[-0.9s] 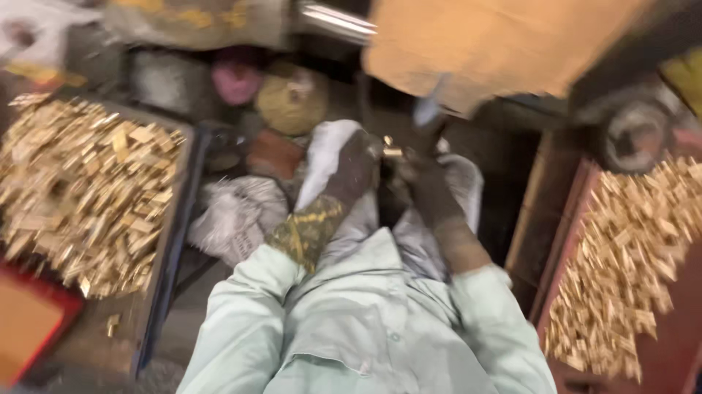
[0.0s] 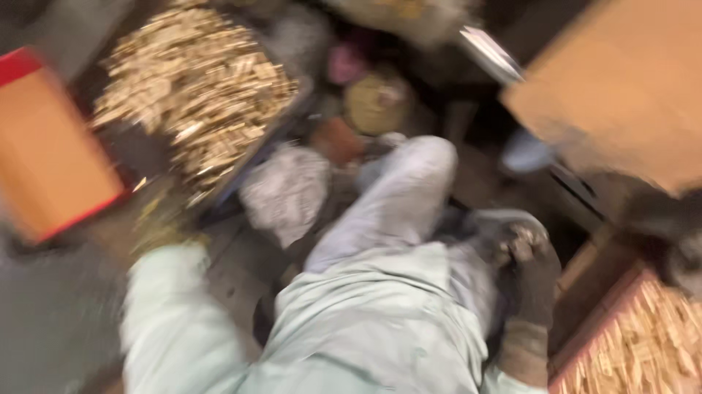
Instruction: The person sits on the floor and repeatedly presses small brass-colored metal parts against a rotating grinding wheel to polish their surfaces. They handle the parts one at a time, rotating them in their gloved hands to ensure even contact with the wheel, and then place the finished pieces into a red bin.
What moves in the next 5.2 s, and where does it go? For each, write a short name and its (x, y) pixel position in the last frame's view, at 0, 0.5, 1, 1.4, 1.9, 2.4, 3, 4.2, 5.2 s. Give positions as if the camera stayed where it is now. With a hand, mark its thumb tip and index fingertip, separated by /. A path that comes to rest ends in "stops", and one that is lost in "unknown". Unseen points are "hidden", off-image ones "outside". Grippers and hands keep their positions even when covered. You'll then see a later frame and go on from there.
small brass fitting: (518, 243) (540, 240) (563, 237) (504, 193) hidden hidden hidden hidden hidden
small brass fitting: hidden hidden hidden hidden hidden hidden hidden (517, 267) (508, 200)
left hand: (145, 137)/(140, 136) (335, 108)/(330, 99) (507, 221)/(512, 213) (493, 185)/(487, 196) (483, 205)/(489, 203) (470, 201)/(474, 198) (434, 198)/(441, 196) (473, 226)/(489, 235) (493, 194)/(499, 188)
right hand: (520, 242)/(523, 233) outside (534, 240)/(569, 222) (497, 192)/(513, 181) (643, 236)/(661, 231) outside (638, 336)/(672, 349) (510, 269)/(526, 253) (507, 206)/(524, 187)

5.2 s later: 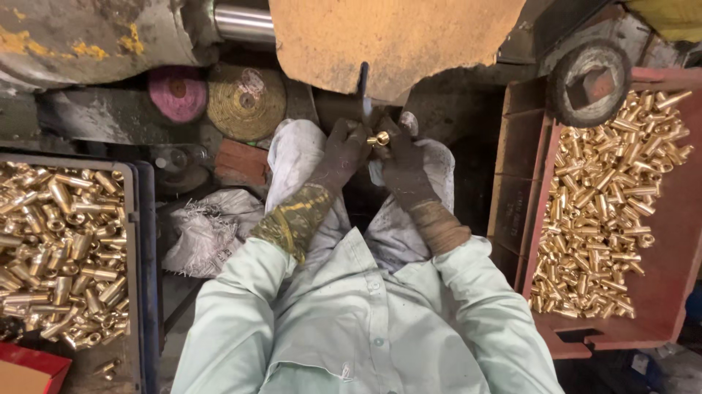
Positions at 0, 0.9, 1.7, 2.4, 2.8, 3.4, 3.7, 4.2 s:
small brass fitting: (378, 139) (367, 147) (383, 123) (373, 139) (382, 134) (377, 145) (375, 150) (378, 136)
left hand: (366, 139)/(367, 131) (355, 124)/(361, 131) (363, 125)/(363, 124) (349, 120)/(354, 130) (362, 121)/(362, 131) (354, 141)/(347, 117) (363, 140)/(357, 123) (363, 123)/(365, 125)
right hand: (378, 146)/(382, 120) (380, 156)/(379, 157) (383, 129)/(381, 122) (373, 145)/(370, 134) (377, 145)/(374, 131) (388, 147)/(384, 135) (388, 150)/(386, 142) (388, 142)/(385, 126)

